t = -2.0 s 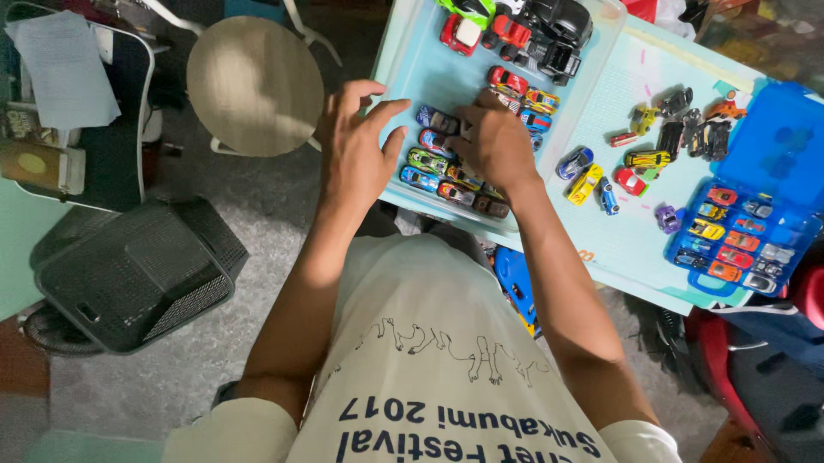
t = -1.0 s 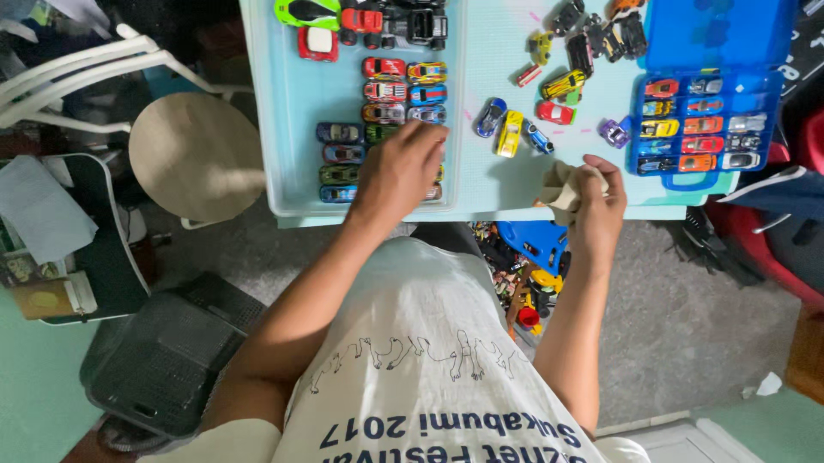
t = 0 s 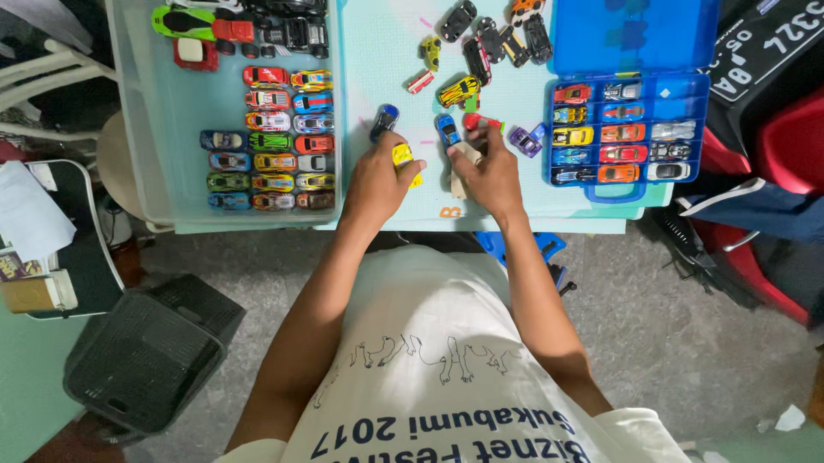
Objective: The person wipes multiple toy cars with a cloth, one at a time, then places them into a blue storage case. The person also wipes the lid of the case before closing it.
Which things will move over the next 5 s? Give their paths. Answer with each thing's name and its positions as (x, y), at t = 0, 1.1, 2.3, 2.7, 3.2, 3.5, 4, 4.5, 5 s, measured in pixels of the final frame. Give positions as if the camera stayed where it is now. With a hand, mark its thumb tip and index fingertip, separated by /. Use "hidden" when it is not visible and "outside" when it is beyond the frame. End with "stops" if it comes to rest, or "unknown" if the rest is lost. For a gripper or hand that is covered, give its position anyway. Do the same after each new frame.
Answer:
beige cloth: (462, 167) (510, 172) (531, 177) (482, 173) (482, 184) (489, 183) (515, 171) (507, 183) (517, 172)
plain yellow toy car: (406, 163) (479, 205) (450, 180) (450, 189) (445, 183) (446, 180) (458, 181) (473, 187) (463, 192)
left hand: (422, 163)/(400, 145) (465, 215)/(471, 191) (440, 185)/(431, 177) (442, 195)/(437, 185) (440, 189)/(435, 181) (444, 189)/(435, 181) (446, 190)/(437, 178) (478, 210)/(465, 171) (460, 192)/(460, 157)
right hand: (457, 152)/(472, 143) (550, 152)/(510, 142) (556, 166)/(531, 154) (475, 175)/(473, 149) (476, 178)/(473, 160) (480, 182)/(478, 157) (527, 162)/(498, 147) (492, 177)/(481, 174) (516, 177)/(507, 146)

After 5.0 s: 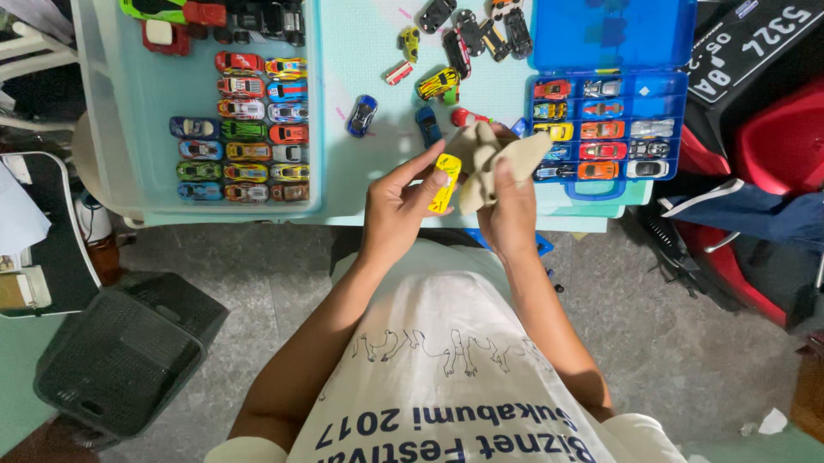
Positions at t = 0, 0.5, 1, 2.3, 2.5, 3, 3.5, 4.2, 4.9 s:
beige cloth: (496, 162) (487, 170) (487, 165) (509, 156) (461, 185) (481, 151) (334, 193) (218, 118) (470, 158)
plain yellow toy car: (443, 183) (450, 196) (444, 190) (452, 177) (430, 208) (440, 195) (282, 171) (199, 115) (202, 116)
left hand: (439, 182)/(439, 147) (454, 214)/(449, 167) (451, 207)/(446, 161) (444, 193)/(449, 174) (433, 182)/(437, 170) (454, 213)/(446, 169) (281, 167)/(270, 146) (186, 125)/(178, 94) (200, 115)/(189, 85)
right hand: (494, 166)/(487, 137) (474, 166)/(462, 160) (506, 153)/(479, 137) (535, 142)/(504, 127) (474, 182)/(460, 147) (514, 140)/(481, 120) (316, 198)/(310, 161) (226, 135)/(217, 108) (491, 129)/(477, 124)

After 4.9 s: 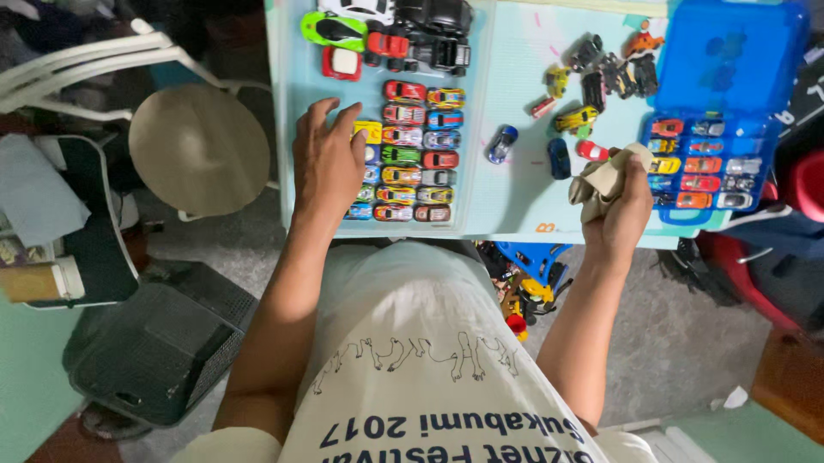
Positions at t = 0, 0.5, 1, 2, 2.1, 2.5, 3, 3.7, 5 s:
beige cloth: (605, 183) (585, 202) (582, 186) (609, 187) (612, 185) (641, 186) (618, 203) (601, 204) (614, 199)
bright blue toy car: (559, 158) (559, 158) (564, 159) (591, 205) (597, 207) (602, 195) (607, 207) (596, 210) (591, 216)
left hand: (364, 133)/(360, 104) (549, 189)/(554, 167) (550, 167)/(573, 146) (595, 210)/(600, 184) (602, 216)/(611, 188) (600, 212)/(599, 182) (608, 217)/(608, 193) (598, 217)/(579, 194) (579, 224)/(574, 209)
right hand: (636, 158)/(615, 151) (596, 197)/(599, 181) (583, 196)/(587, 178) (603, 188)/(602, 168) (617, 188)/(604, 175) (682, 180)/(638, 163) (641, 193)/(614, 194) (613, 200)/(595, 200) (648, 184)/(624, 177)

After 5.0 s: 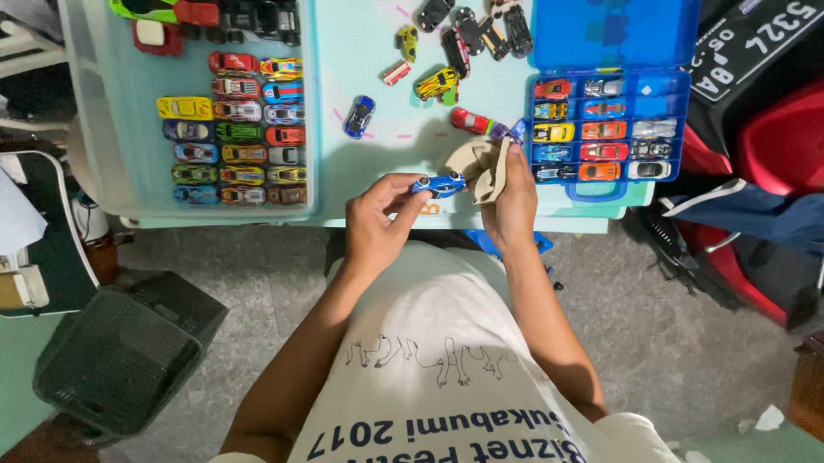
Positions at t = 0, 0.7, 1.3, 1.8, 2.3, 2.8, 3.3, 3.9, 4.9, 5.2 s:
beige cloth: (482, 167) (363, 199) (222, 431) outside (170, 415) (205, 374) (129, 403) outside (153, 414) (158, 459)
bright blue toy car: (439, 185) (315, 236) (215, 398) (191, 407) (165, 416) (141, 444) (109, 459) hidden (181, 441) hidden
left hand: (427, 194)/(424, 179) (309, 244)/(299, 233) (210, 409)/(214, 395) (190, 449)/(188, 440) (152, 427)/(150, 401) (126, 459)/(127, 406) outside/(94, 445) (159, 432)/(178, 396) (161, 446)/(198, 434) (172, 441)/(149, 422)
right hand: (513, 148)/(490, 143) (356, 221)/(362, 168) (246, 423)/(205, 433) outside (189, 434)/(149, 402) (203, 388)/(191, 368) (120, 412)/(115, 391) outside (148, 414)/(135, 408) (165, 462)/(138, 450)

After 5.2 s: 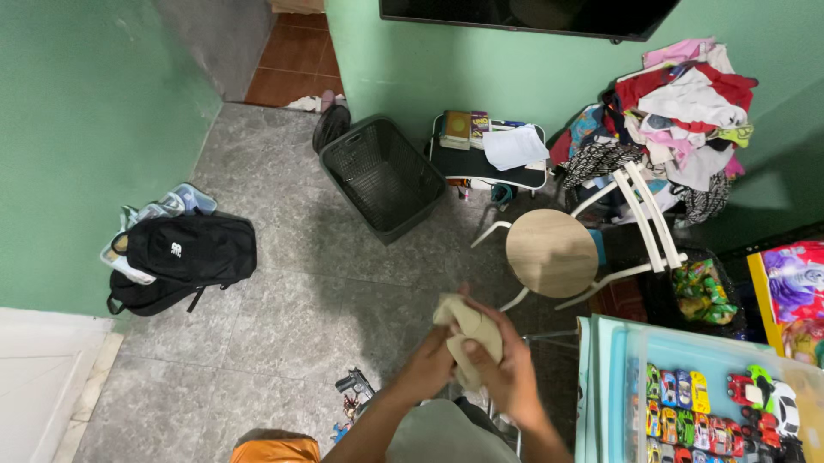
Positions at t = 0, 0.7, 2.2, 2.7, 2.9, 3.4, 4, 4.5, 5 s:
beige cloth: (469, 337) (555, 393) outside outside outside outside outside outside outside
bright blue toy car: hidden hidden (667, 436) outside outside (716, 461) (687, 332) (683, 310) (684, 309)
left hand: (460, 331)/(456, 295) (528, 403)/(540, 363) outside/(714, 439) outside outside outside (717, 338)/(730, 328) (709, 307)/(721, 299) (717, 300)/(730, 309)
right hand: (471, 347)/(472, 316) (569, 383)/(565, 382) outside outside outside outside outside outside outside

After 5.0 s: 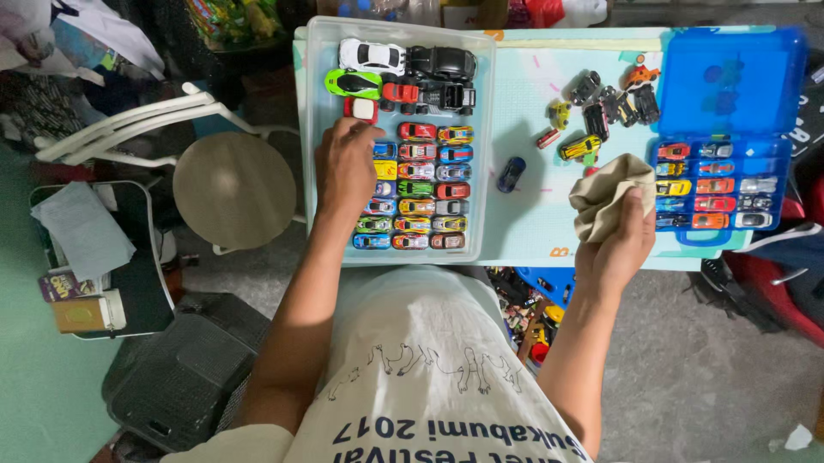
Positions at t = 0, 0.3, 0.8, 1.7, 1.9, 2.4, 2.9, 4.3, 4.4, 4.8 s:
beige cloth: (610, 195) (648, 240) (624, 261) (671, 196) (661, 188) (640, 170) (650, 152) (674, 215) (682, 217) (691, 238)
yellow toy car with black stripes: (579, 147) (579, 147) (579, 147) (619, 166) (605, 164) (602, 172) stops
red toy car with black underside: (596, 122) (596, 122) (596, 122) (596, 122) (596, 122) (614, 131) (630, 129) (629, 141) (639, 140) (660, 143)
small blue and yellow toy vehicle: hidden hidden (662, 117) (662, 117) (662, 117) (662, 117) (662, 117) (699, 181) (698, 189) (709, 204)
small black toy car: hidden hidden (643, 111) (643, 111) (642, 117) (638, 130) (639, 134) (660, 165) stops
small green and orange toy car: (590, 158) (590, 158) (590, 158) (624, 164) (616, 163) stops
left hand: (367, 143)/(379, 133) (409, 145)/(412, 132) (587, 231)/(591, 217) (612, 176)/(621, 152) (607, 173)/(604, 151) (603, 150)/(611, 125) (608, 132)/(628, 98) (617, 147)/(627, 124) (629, 146)/(639, 124) (681, 218)/(678, 199)
right hand: (638, 191)/(634, 167) (702, 246)/(680, 209) (659, 246)/(651, 242) (672, 177)/(682, 163) (643, 137)/(652, 100) (658, 132)/(645, 129) (661, 123)/(663, 119) (677, 189)/(688, 176) (675, 198)/(696, 192) (681, 220)/(701, 213)

